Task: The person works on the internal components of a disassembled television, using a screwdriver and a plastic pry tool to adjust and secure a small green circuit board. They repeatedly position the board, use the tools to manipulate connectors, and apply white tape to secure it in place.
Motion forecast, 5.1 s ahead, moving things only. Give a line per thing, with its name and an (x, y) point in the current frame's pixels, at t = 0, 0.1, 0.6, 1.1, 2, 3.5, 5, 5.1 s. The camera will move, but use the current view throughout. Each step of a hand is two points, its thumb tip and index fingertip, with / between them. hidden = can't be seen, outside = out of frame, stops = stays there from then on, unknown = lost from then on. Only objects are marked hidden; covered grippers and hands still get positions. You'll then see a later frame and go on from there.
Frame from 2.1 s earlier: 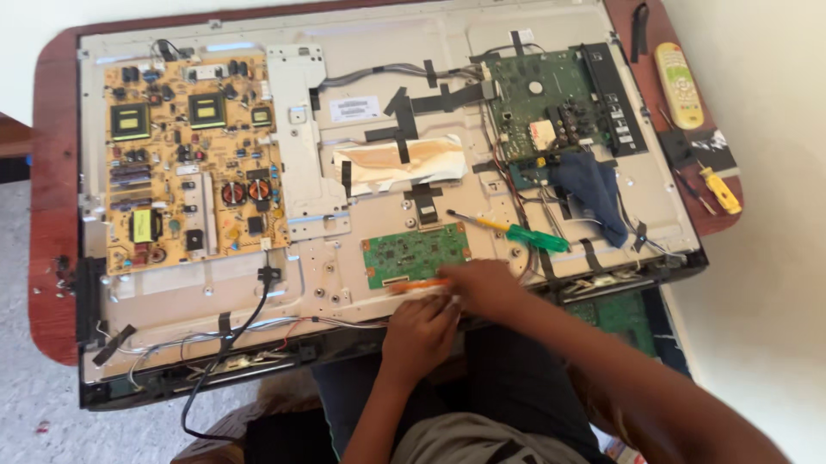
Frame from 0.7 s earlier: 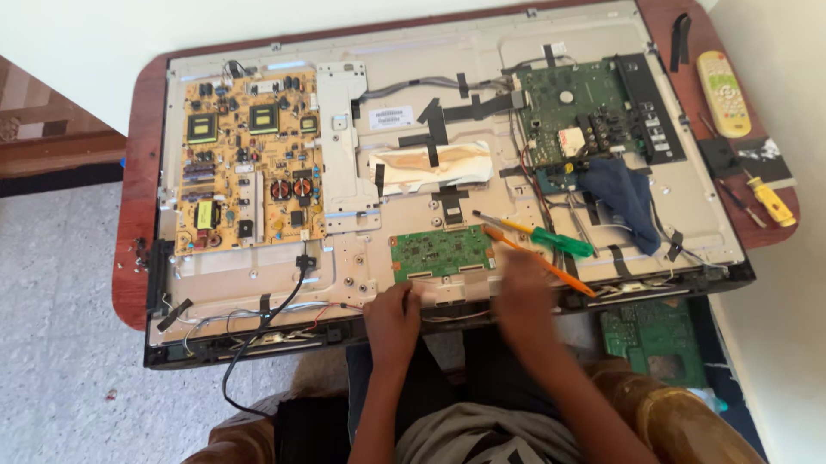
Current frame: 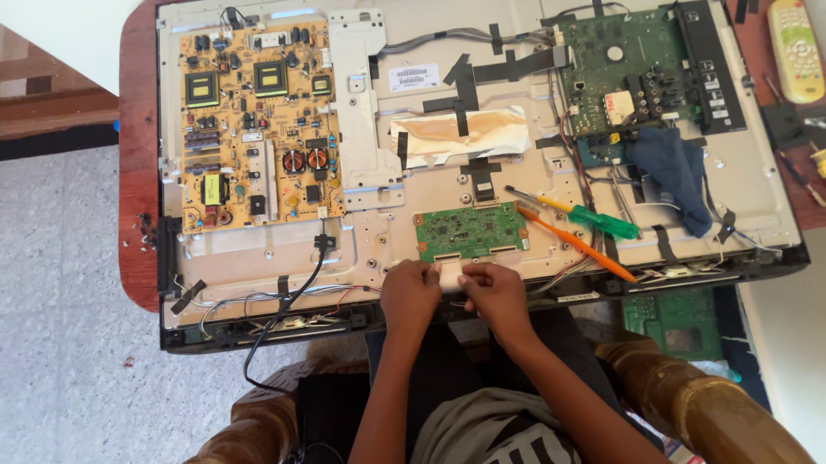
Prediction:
left hand: (438, 265)/(430, 271) (440, 264)/(431, 267) (433, 261)/(436, 248) (435, 247)/(420, 245) (438, 269)/(434, 286) (434, 266)/(432, 284) (437, 260)/(436, 281) (437, 260)/(436, 282)
right hand: (460, 278)/(462, 270) (461, 279)/(463, 272) (458, 270)/(462, 265) (457, 267)/(458, 268) stops

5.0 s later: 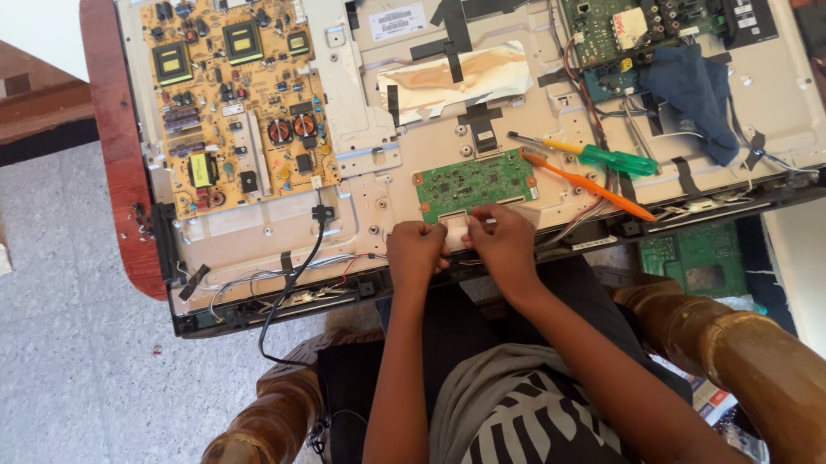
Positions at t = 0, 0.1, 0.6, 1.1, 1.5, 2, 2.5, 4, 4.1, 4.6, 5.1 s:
left hand: (443, 221)/(444, 243) (444, 221)/(445, 244) (433, 223)/(438, 236) (447, 230)/(446, 246) (445, 222)/(436, 213) (431, 208)/(424, 208) (438, 239)/(435, 239) (439, 240)/(434, 232) (440, 240)/(434, 232) (442, 236)/(433, 227) (445, 230)/(429, 227)
right hand: (468, 219)/(470, 215) (468, 222)/(468, 212) (476, 241)/(455, 224) (470, 225)/(474, 208) (463, 235)/(471, 231) (458, 242)/(466, 228) (465, 238)/(468, 231) (465, 235)/(466, 226) (465, 235)/(466, 225) (463, 230)/(466, 219) (466, 237)/(449, 210)

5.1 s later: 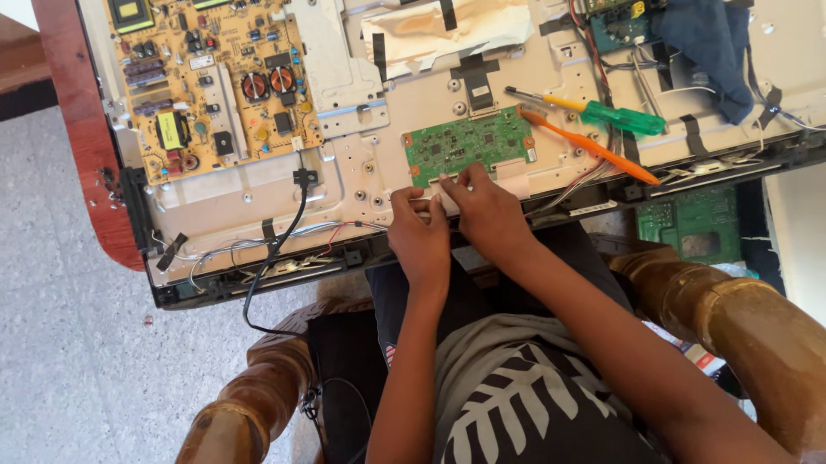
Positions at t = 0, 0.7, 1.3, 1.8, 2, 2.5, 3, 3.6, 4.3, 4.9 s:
left hand: (437, 196)/(420, 193) (434, 191)/(423, 183) (471, 175)/(472, 184) (476, 158)/(470, 154) (471, 167)/(470, 161) (469, 156)/(474, 145) (472, 196)/(473, 176) (471, 197)/(470, 174) (475, 195)/(470, 177) (476, 189)/(463, 162)
right hand: (460, 204)/(441, 175) (519, 177)/(519, 154) (494, 173)/(498, 174) (496, 177)/(500, 173) (496, 177)/(499, 172) (497, 174)/(498, 168) (500, 174)/(502, 170) (499, 169)/(502, 165) (501, 169)/(503, 165) (502, 164)/(509, 159)

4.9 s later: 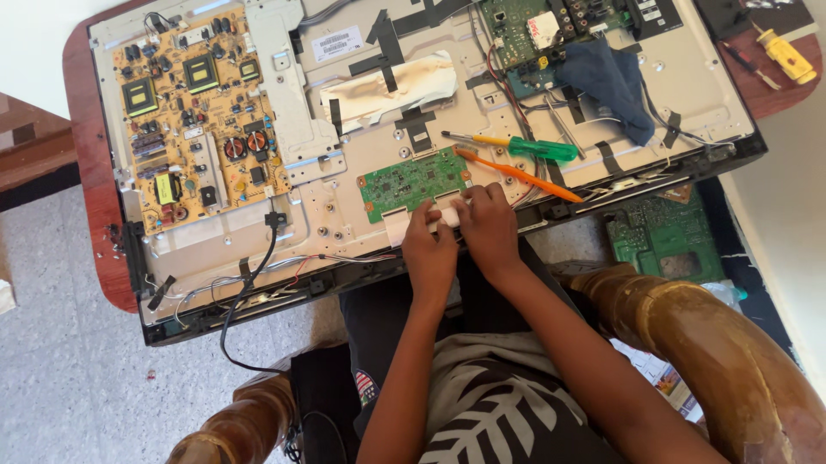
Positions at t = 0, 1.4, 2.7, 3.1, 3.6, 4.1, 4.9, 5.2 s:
orange toothbrush: (520, 175) (509, 171) (424, 224) (417, 217) (422, 185) (441, 171) (428, 211) (447, 209)
left hand: (441, 224)/(428, 201) (430, 224)/(439, 197) (413, 233)/(366, 185) (413, 231)/(362, 183) (411, 230)/(359, 181) (409, 227)/(364, 178) (404, 220)/(370, 177) (403, 218)/(367, 175)
right hand: (461, 199)/(468, 194) (509, 179)/(501, 168) (478, 249)/(438, 202) (458, 225)/(423, 190) (461, 202)/(419, 183) (475, 209)/(433, 184) (445, 239)/(440, 199) (458, 237)/(454, 192)

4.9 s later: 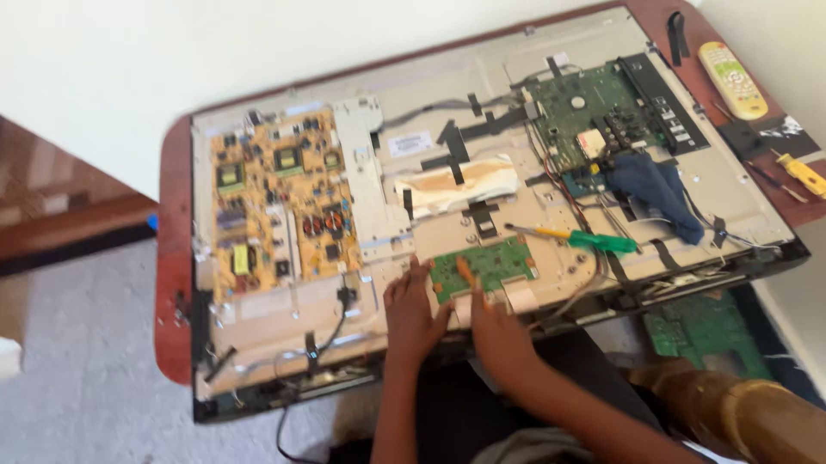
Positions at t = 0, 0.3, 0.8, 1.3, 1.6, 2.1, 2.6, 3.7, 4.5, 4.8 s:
orange toothbrush: (479, 294) (496, 293) (492, 275) (481, 290) (476, 296) (460, 317) (474, 302) (498, 296) (531, 296) (531, 298)
left hand: (452, 302)/(423, 259) (451, 300)/(419, 257) (451, 300)/(424, 258) (447, 301)/(421, 258) (447, 302)/(420, 258) (444, 302)/(421, 261) (443, 304)/(419, 261) (438, 304)/(412, 262) (442, 298)/(406, 259) (440, 298)/(402, 253)
right hand: (488, 323)/(484, 283) (500, 321)/(496, 276) (502, 327)/(499, 277) (481, 320)/(481, 275) (475, 325)/(475, 284) (464, 332)/(459, 295) (475, 333)/(476, 299) (502, 331)/(500, 295) (533, 331)/(528, 293) (529, 333)/(528, 299)

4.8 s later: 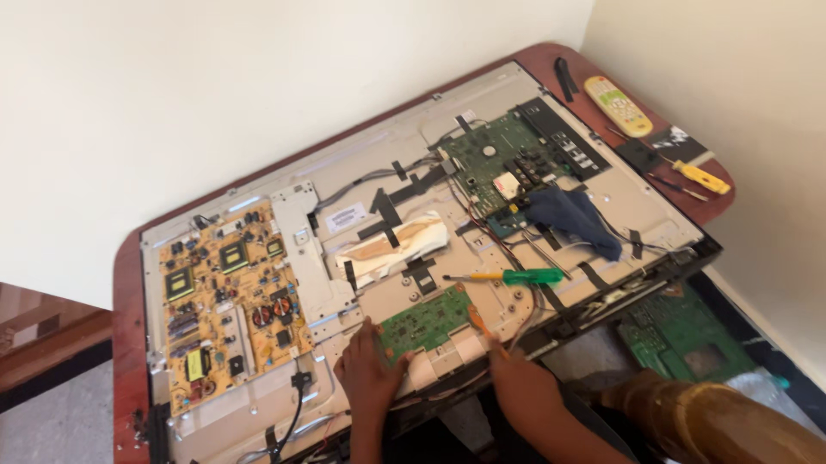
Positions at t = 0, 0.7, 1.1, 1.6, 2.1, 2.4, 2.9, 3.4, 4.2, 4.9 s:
orange toothbrush: (493, 339) (490, 342) (483, 324) (469, 316) (496, 340) (476, 276) (484, 262) stops
green-handled screwdriver: (506, 277) (506, 277) (506, 277) (506, 277) (506, 277) (506, 277) (515, 262) (517, 291) (507, 293) (496, 287)
left hand: (411, 356)/(365, 318) (412, 356)/(370, 321) (413, 359)/(371, 320) (416, 359)/(373, 323) (411, 362)/(371, 327) (405, 364)/(367, 330) (405, 366)/(368, 332) (415, 362)/(375, 328) (421, 359)/(380, 324) (424, 349)/(390, 318)
right hand: (504, 373)/(497, 338) (502, 371)/(492, 334) (491, 354)/(480, 320) (493, 360)/(483, 341) (525, 348)/(506, 328) (483, 295)/(471, 265) (538, 283)/(547, 270) (544, 283)/(547, 264) (534, 284)/(541, 262) (516, 276)/(528, 260)

